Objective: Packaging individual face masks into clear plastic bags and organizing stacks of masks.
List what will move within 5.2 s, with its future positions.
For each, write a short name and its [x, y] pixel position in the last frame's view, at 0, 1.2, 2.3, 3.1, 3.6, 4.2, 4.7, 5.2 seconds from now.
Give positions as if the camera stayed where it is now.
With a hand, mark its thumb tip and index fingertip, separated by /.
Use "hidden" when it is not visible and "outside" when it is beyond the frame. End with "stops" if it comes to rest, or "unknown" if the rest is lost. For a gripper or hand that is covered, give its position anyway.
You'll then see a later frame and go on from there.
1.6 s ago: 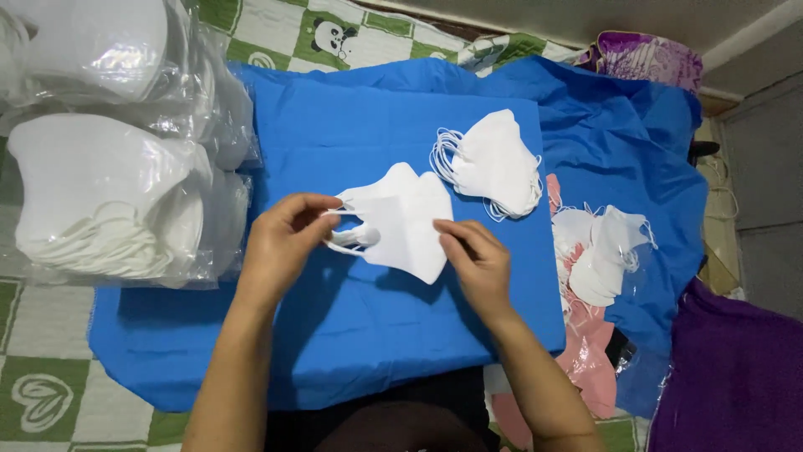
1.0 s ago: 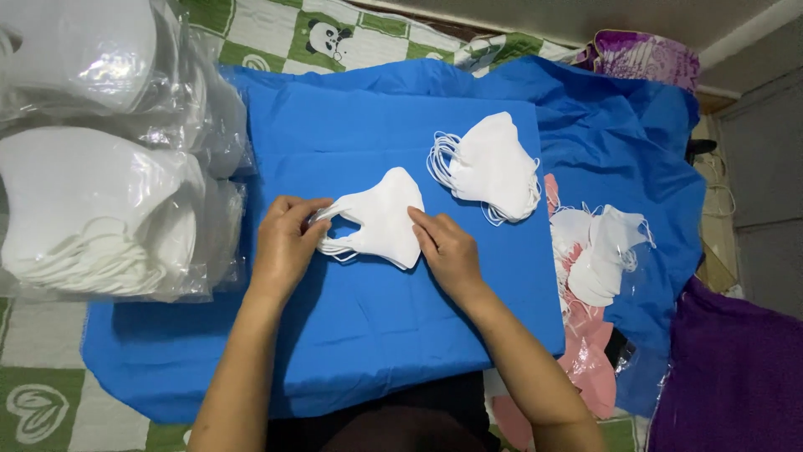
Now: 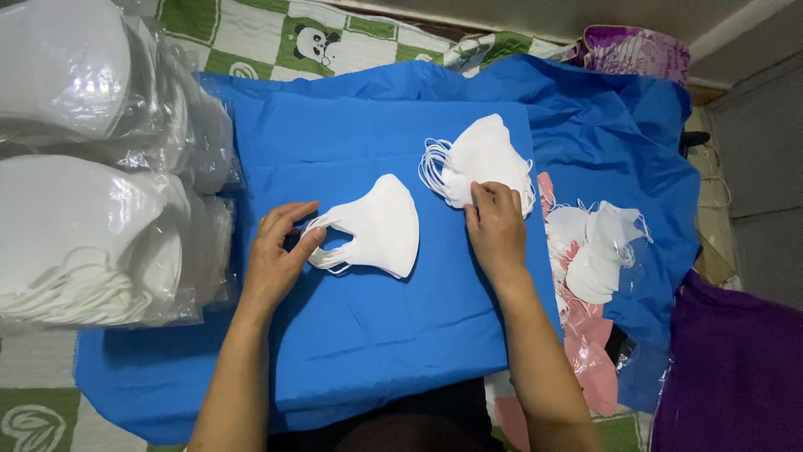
white face mask: [487, 161] [509, 187] [388, 227] [373, 225] [373, 226] [373, 226] [373, 226] hidden
white face mask: hidden [486, 162] [486, 162] [486, 162] [486, 165] [509, 186] [408, 301] [372, 235]
left hand: [324, 231]/[316, 206] [324, 233]/[315, 207] [315, 243]/[310, 218] [322, 242]/[312, 210] [325, 237]/[309, 210] [344, 251]/[302, 195] [391, 302]/[391, 294] [311, 240]/[304, 216]
right hand: [465, 206]/[473, 185] [532, 202]/[541, 189] [416, 226]/[421, 194] [410, 218]/[415, 195] [494, 192]/[525, 176] [541, 194]/[557, 167] [466, 290]/[455, 266] [401, 221]/[414, 189]

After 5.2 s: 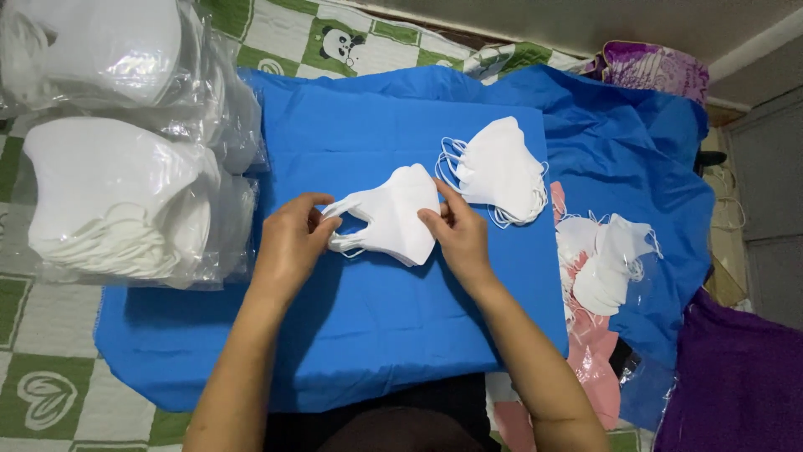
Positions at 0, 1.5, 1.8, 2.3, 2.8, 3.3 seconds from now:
stack of white face masks: [390, 222] [401, 293] [399, 290] [400, 288] [402, 287] [403, 314]
left hand: [336, 224]/[330, 202] [395, 298]/[399, 249] [393, 297]/[395, 241] [412, 288]/[400, 243] [405, 279]/[403, 243] [389, 313]/[383, 284]
right hand: [421, 213]/[435, 184] [396, 317]/[437, 249] [393, 331]/[426, 249] [396, 333]/[424, 253] [392, 321]/[414, 256] [426, 294]/[425, 266]

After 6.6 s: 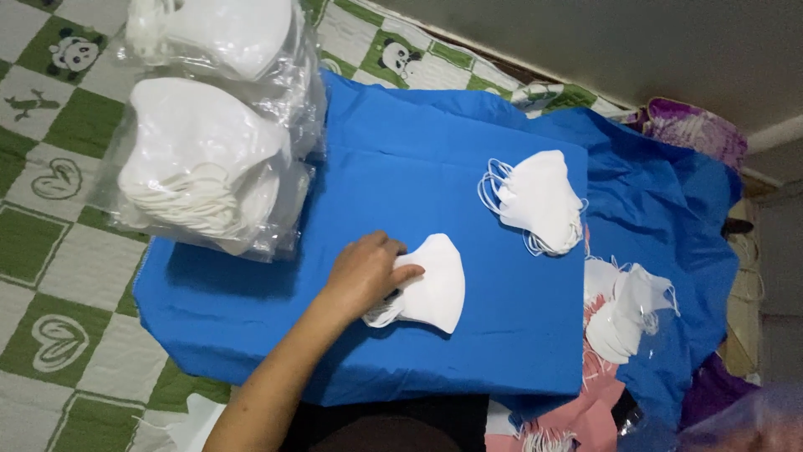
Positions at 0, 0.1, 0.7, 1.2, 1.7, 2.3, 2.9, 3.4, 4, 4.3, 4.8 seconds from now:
clear plastic bag: [748, 421] [756, 352] [430, 163] [423, 152] [424, 154] [423, 152] [423, 154] [422, 153] [418, 165] stops
left hand: [418, 271]/[401, 252] [427, 264]/[410, 228] [391, 189]/[376, 147] [391, 227]/[398, 200] [384, 204]/[377, 205] [390, 207]/[405, 200] [362, 212]/[388, 206] [341, 218]/[370, 203] [415, 259]/[398, 231] [420, 270]/[395, 237] [427, 273]/[412, 246]
right hand: [630, 440]/[654, 404] [617, 401]/[644, 358] [471, 222]/[456, 209] [452, 210]/[442, 199] [451, 205]/[457, 209] [452, 205]/[439, 199] [468, 214]/[444, 208] [474, 223]/[457, 214] [471, 227]/[458, 213] [459, 248]/[464, 226] [437, 277]/[454, 250]

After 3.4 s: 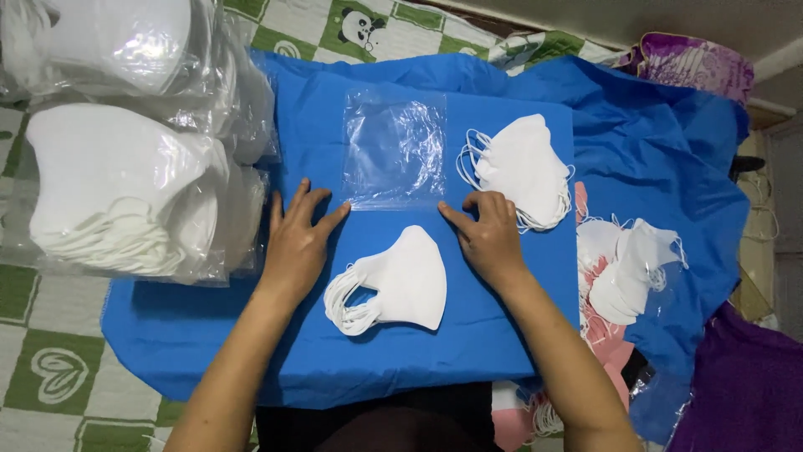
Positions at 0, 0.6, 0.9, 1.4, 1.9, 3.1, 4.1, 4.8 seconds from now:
stack of white face masks: [400, 280] [406, 281] [406, 281] [410, 282] [412, 299] [398, 268] [396, 261] [397, 251]
clear plastic bag: [395, 151] [392, 164] [392, 164] [392, 164] [392, 164] [383, 182] [385, 175] [393, 172]
left hand: [320, 227]/[348, 208] [399, 262]/[379, 234] [407, 271]/[379, 239] [414, 275]/[396, 247] [421, 299]/[401, 267] [381, 211]/[385, 204] [389, 230]/[396, 224] [359, 224]/[361, 199]
right hand: [460, 217]/[440, 209] [457, 221]/[441, 208] [444, 246]/[447, 223] [425, 278]/[441, 247] [437, 289]/[441, 263] [417, 254]/[421, 232] [419, 249]/[415, 231] [411, 280]/[404, 240]

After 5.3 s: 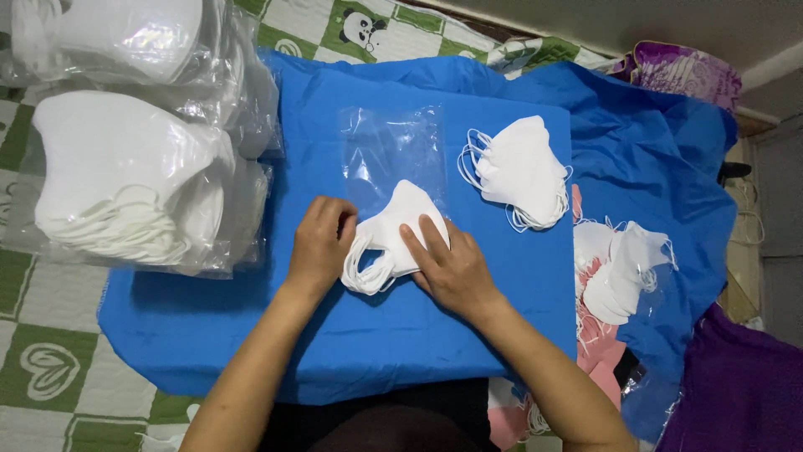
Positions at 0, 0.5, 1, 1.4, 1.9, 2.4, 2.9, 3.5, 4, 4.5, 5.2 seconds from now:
stack of white face masks: [397, 232] [399, 224] [398, 219] [395, 210] [399, 195] [395, 177] [394, 176] [394, 174] [393, 177] [399, 177] [395, 170]
clear plastic bag: [394, 162] [393, 162] [390, 159] [388, 158] [386, 159] [377, 150] [376, 152] [375, 154] [379, 155] stops
left hand: [349, 217]/[352, 213] [348, 220]/[349, 215] [350, 223]/[348, 219] [350, 220]/[349, 216] [354, 223]/[351, 217] [353, 223]/[351, 215] [352, 223]/[355, 210] [352, 217]/[372, 201] [376, 229]/[358, 208] [391, 215]/[390, 168] [393, 202]/[392, 166]
right hand: [408, 261]/[398, 228] [399, 257]/[383, 221] [403, 250]/[370, 215] [401, 240]/[367, 204] [392, 222]/[376, 184] [398, 207]/[372, 175] [390, 208]/[365, 172] [396, 207]/[359, 165] [409, 212]/[401, 180] [394, 256]/[381, 232] [391, 253]/[380, 222]

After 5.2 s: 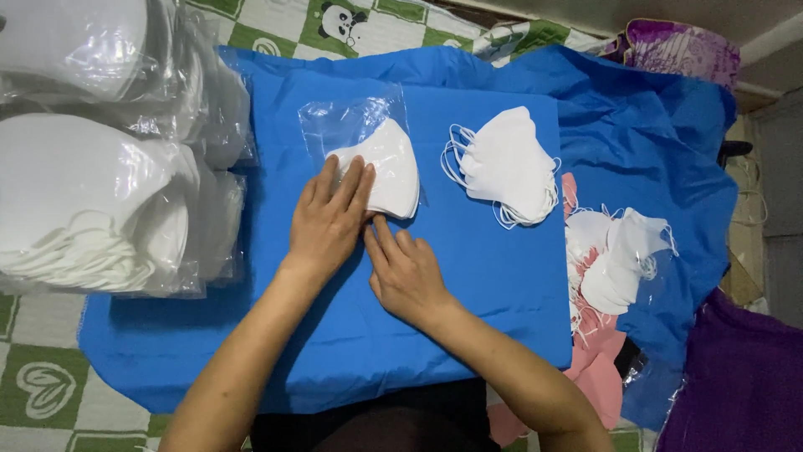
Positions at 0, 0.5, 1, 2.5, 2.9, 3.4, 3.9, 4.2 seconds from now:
stack of white face masks: [378, 171] [380, 153] [381, 195] [398, 209] [397, 209] [399, 205] [395, 204] [393, 200]
clear plastic bag: [363, 151] [369, 156] [374, 203] [395, 213] [393, 215] [395, 212] [391, 213] [388, 213]
left hand: [377, 204]/[373, 167] [370, 177]/[388, 146] [366, 248]/[362, 203] [348, 248]/[338, 237] [346, 242]/[337, 245] [349, 246]/[343, 238] [364, 263]/[349, 212] [349, 242]/[355, 220]
right hand: [378, 257]/[364, 225] [377, 263]/[368, 233] [396, 299]/[371, 275] [368, 248]/[359, 235] [374, 247]/[365, 235] [401, 244]/[391, 227] [403, 241]/[393, 224] [406, 247]/[400, 223]

